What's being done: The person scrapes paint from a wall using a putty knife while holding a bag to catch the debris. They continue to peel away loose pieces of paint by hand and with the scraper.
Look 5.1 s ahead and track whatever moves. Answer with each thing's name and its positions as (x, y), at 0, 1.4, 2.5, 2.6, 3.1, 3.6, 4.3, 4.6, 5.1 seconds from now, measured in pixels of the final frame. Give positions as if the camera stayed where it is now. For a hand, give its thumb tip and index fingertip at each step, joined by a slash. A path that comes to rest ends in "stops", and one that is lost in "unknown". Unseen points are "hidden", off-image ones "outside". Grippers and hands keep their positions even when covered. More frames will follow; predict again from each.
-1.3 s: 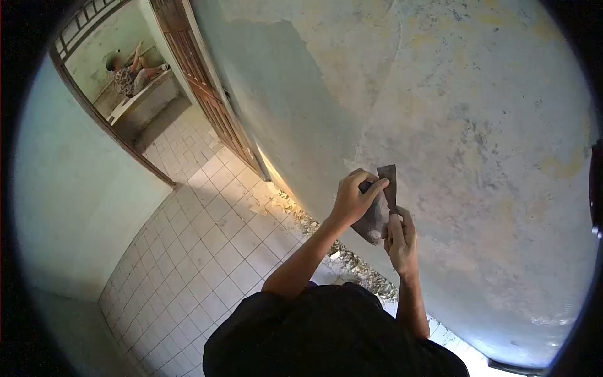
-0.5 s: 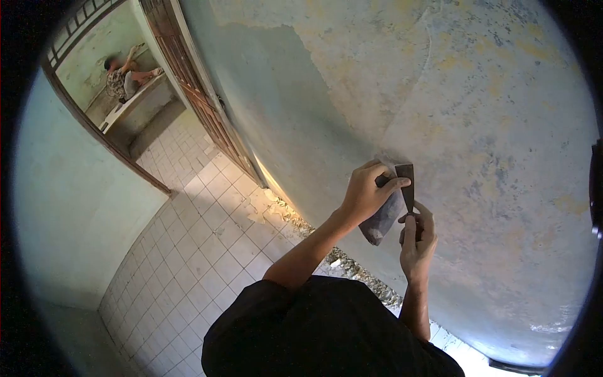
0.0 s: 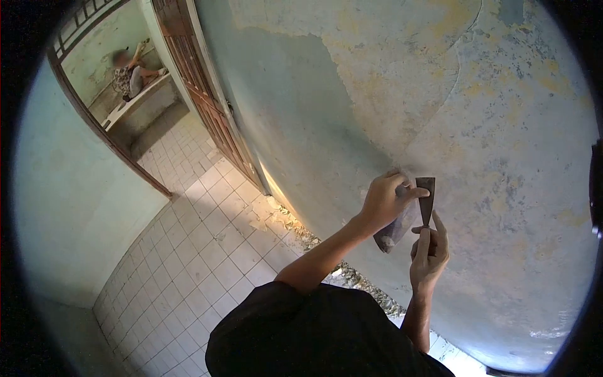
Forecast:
putty knife with wooden handle: (426, 207) (374, 146) (364, 132) (363, 128) (366, 132) (367, 132) (359, 127) (354, 118) (353, 123)
pointed dark metal trowel: (394, 228) (366, 179) (312, 152) (312, 152) (311, 151) (311, 151) (306, 150) (303, 146) (300, 155)
left hand: (426, 194)/(408, 192) (368, 157)/(362, 131) (357, 144)/(357, 114) (354, 145)/(355, 115) (357, 149)/(358, 119) (356, 150)/(361, 119) (351, 139)/(352, 107) (351, 133)/(350, 100) (348, 134)/(348, 103)
right hand: (427, 231)/(433, 212) (380, 176)/(384, 158) (359, 156)/(368, 135) (357, 155)/(366, 135) (360, 162)/(368, 142) (359, 161)/(367, 140) (355, 152)/(362, 129) (351, 145)/(359, 122) (352, 146)/(357, 123)

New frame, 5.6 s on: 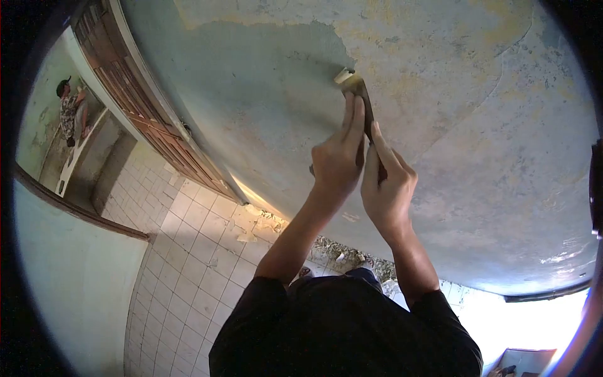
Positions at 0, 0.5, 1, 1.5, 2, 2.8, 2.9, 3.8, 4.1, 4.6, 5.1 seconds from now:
putty knife with wooden handle: (367, 115) (359, 100) (352, 87) (356, 79) (352, 104) (366, 90) (368, 99) (341, 95) (351, 95) (349, 97) (348, 83)
pointed dark metal trowel: (312, 170) (305, 158) (297, 152) (308, 150) (324, 169) (349, 156) (350, 164) (331, 163) (332, 159) (324, 162) (329, 152)
left hand: (359, 131)/(354, 95) (358, 116)/(346, 78) (352, 111)/(341, 70) (359, 104)/(344, 63) (344, 94)/(345, 104) (359, 75)/(370, 100) (362, 84)/(369, 107) (332, 86)/(342, 109) (344, 84)/(342, 111) (346, 82)/(342, 108) (340, 71)/(341, 101)
right hand: (374, 149)/(377, 123) (370, 135)/(369, 108) (366, 118)/(361, 92) (375, 106)/(367, 87) (364, 135)/(365, 116) (378, 126)/(379, 102) (379, 126)/(381, 104) (350, 124)/(348, 99) (356, 128)/(360, 109) (352, 129)/(357, 107) (355, 120)/(359, 96)

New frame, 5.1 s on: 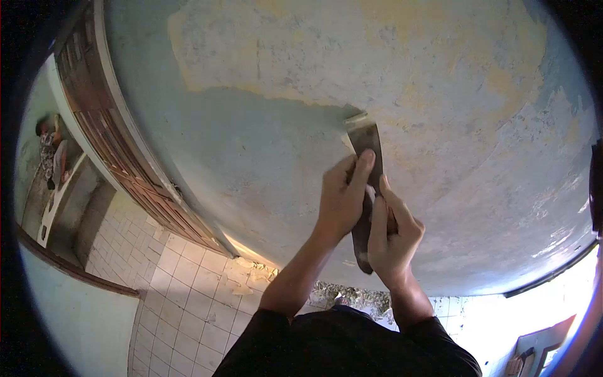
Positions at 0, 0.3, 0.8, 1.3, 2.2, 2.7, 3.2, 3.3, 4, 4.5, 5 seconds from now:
putty knife with wooden handle: (374, 166) (373, 163) (369, 165) (368, 155) (368, 176) (361, 168) (363, 164) (349, 152) (346, 140) (338, 134) (341, 142)
pointed dark metal trowel: (363, 233) (363, 230) (365, 227) (365, 215) (367, 241) (372, 235) (378, 231) (367, 215) (364, 213) (359, 214) (358, 224)
left hand: (368, 155)/(366, 182) (365, 147)/(368, 173) (361, 152)/(366, 175) (359, 140)/(369, 162) (361, 162)/(371, 185) (351, 160)/(369, 178) (353, 156)/(375, 168) (337, 146)/(362, 158) (331, 132)/(356, 146) (323, 124)/(352, 140) (328, 135)/(354, 156)
right hand: (382, 201)/(385, 179) (382, 192)/(383, 170) (380, 195)/(381, 174) (379, 185)/(381, 163) (381, 204)/(380, 183) (381, 193)/(374, 172) (384, 182)/(377, 163) (378, 178)/(370, 160) (371, 164)/(363, 145) (364, 158)/(356, 137) (367, 169)/(358, 153)

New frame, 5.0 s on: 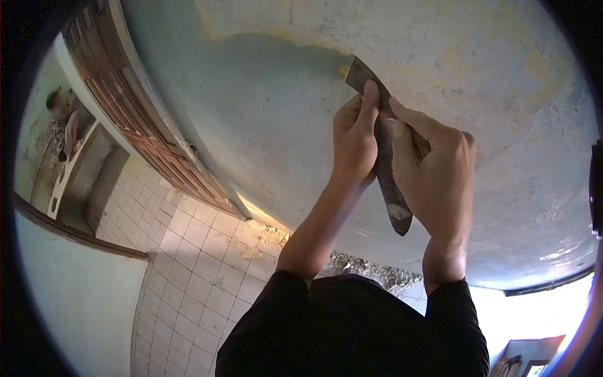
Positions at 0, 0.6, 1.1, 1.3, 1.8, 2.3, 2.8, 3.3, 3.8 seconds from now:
putty knife with wooden handle: (380, 95) (374, 92) (348, 80) (336, 77) (365, 101) (317, 72) (403, 164) (430, 176) (413, 163)
pointed dark metal trowel: (390, 187) (383, 195) (383, 210) (341, 109) (382, 215) (385, 220) (388, 224) (413, 224) (403, 217)
left hand: (365, 87)/(391, 113) (353, 80)/(382, 98) (341, 79)/(368, 89) (334, 72)/(360, 82) (345, 89)/(366, 104) (306, 64)/(338, 82) (397, 151)/(402, 167) (421, 161)/(425, 178) (406, 151)/(411, 165)
right hand: (407, 126)/(398, 108) (385, 112)/(375, 93) (372, 114)/(363, 96) (362, 102)/(352, 85) (385, 130)/(380, 112) (333, 100)/(327, 85) (409, 192)/(411, 183) (439, 198)/(446, 197) (430, 184)/(437, 182)

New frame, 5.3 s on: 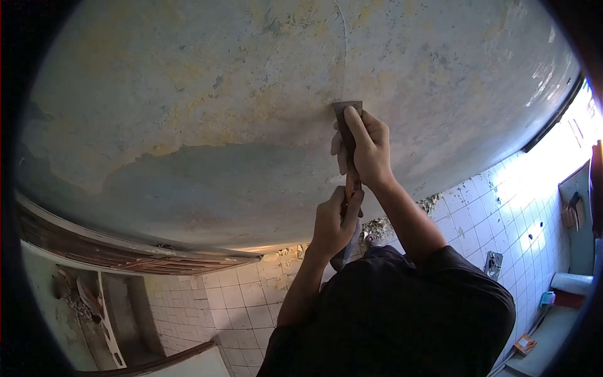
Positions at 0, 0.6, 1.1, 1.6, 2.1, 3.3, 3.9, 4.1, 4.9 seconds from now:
putty knife with wooden handle: (351, 146) (341, 133) (331, 129) (319, 151) (312, 177) (297, 160) (305, 151) (297, 150) (305, 159)
pointed dark metal trowel: (346, 249) (348, 235) (345, 239) (335, 259) (311, 239) hidden hidden hidden hidden
left hand: (360, 192)/(356, 199) (357, 187)/(352, 194) (347, 189)/(343, 198) (339, 203)/(339, 205) (308, 183)/(309, 189) (309, 157)/(277, 147) (314, 149)/(278, 139) (312, 149)/(275, 138) (317, 157)/(284, 148)
right hand: (350, 104)/(338, 124) (340, 96)/(328, 122) (326, 95)/(316, 123) (312, 141)/(309, 160) (315, 186)/(329, 191) (328, 171)/(326, 161) (331, 164)/(329, 153) (324, 165)/(321, 154) (330, 173)/(328, 163)

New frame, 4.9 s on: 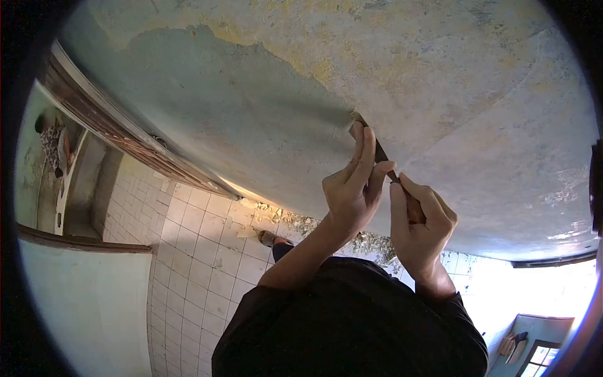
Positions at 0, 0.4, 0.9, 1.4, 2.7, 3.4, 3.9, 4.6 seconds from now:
putty knife with wooden handle: (381, 156) (376, 147) (380, 149) (370, 145) (339, 121) (319, 105) (298, 94) (279, 82)
pointed dark metal trowel: hidden hidden hidden hidden (338, 207) (312, 201) (293, 195) (280, 184)
left hand: (390, 161)/(368, 128) (385, 153)/(363, 120) (385, 153)/(366, 121) (376, 141)/(356, 108) (349, 127)/(327, 94) (330, 118)/(305, 83) (311, 103)/(284, 67) (294, 93)/(270, 60)
right hand: (397, 187)/(402, 177) (394, 182)/(399, 172) (398, 184)/(403, 174) (388, 178)/(393, 167) (363, 158)/(367, 148) (346, 149)/(349, 140) (322, 135)/(329, 130) (301, 123)/(306, 115)

